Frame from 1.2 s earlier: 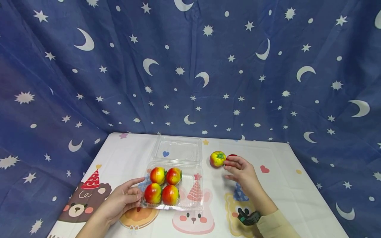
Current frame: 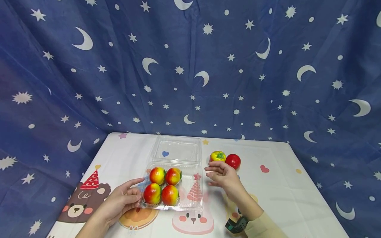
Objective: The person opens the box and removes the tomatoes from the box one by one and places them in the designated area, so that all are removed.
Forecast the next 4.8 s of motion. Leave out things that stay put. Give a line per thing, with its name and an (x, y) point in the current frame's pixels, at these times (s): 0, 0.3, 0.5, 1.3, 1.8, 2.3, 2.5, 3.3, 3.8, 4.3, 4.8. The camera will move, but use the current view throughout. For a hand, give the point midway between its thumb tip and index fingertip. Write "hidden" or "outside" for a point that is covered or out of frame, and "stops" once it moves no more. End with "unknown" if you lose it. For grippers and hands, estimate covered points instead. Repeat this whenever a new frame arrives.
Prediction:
right hand: (208, 169) (204, 171) (201, 172) (192, 172) (186, 170) (182, 170) (181, 170) (177, 171) stops

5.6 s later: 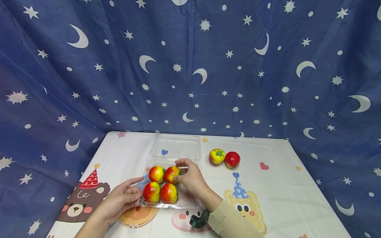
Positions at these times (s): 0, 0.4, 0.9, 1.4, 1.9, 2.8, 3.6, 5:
red and yellow tomato: (172, 175) (172, 175) (172, 174) (172, 174) (172, 174) (172, 173) (174, 172) (184, 170)
right hand: (174, 170) (173, 171) (173, 170) (173, 169) (172, 168) (173, 168) (175, 167) (187, 166)

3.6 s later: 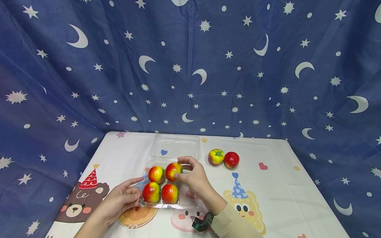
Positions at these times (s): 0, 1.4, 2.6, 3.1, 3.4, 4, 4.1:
red and yellow tomato: (174, 172) (183, 171) (198, 168) (204, 169) (208, 170) (214, 172) (216, 173)
right hand: (175, 167) (186, 166) (201, 164) (207, 165) (210, 166) (216, 168) (218, 168)

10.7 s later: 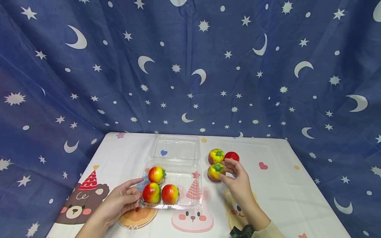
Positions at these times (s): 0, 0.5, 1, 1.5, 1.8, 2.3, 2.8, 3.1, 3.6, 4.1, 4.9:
right hand: (221, 167) (212, 169) (205, 170) (198, 176) (192, 179) (183, 181) (178, 183) (174, 185) (171, 186) stops

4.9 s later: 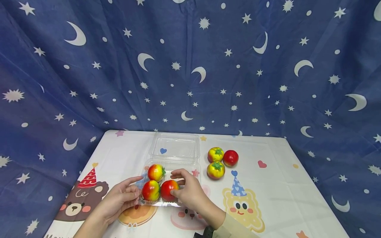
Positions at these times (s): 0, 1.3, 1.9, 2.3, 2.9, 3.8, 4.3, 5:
red and yellow tomato: (170, 190) (169, 190) (170, 189) (171, 187) (173, 186) (177, 184) (181, 183) (189, 182)
right hand: (170, 183) (170, 182) (171, 181) (173, 179) (175, 179) (180, 176) (184, 176) (192, 174)

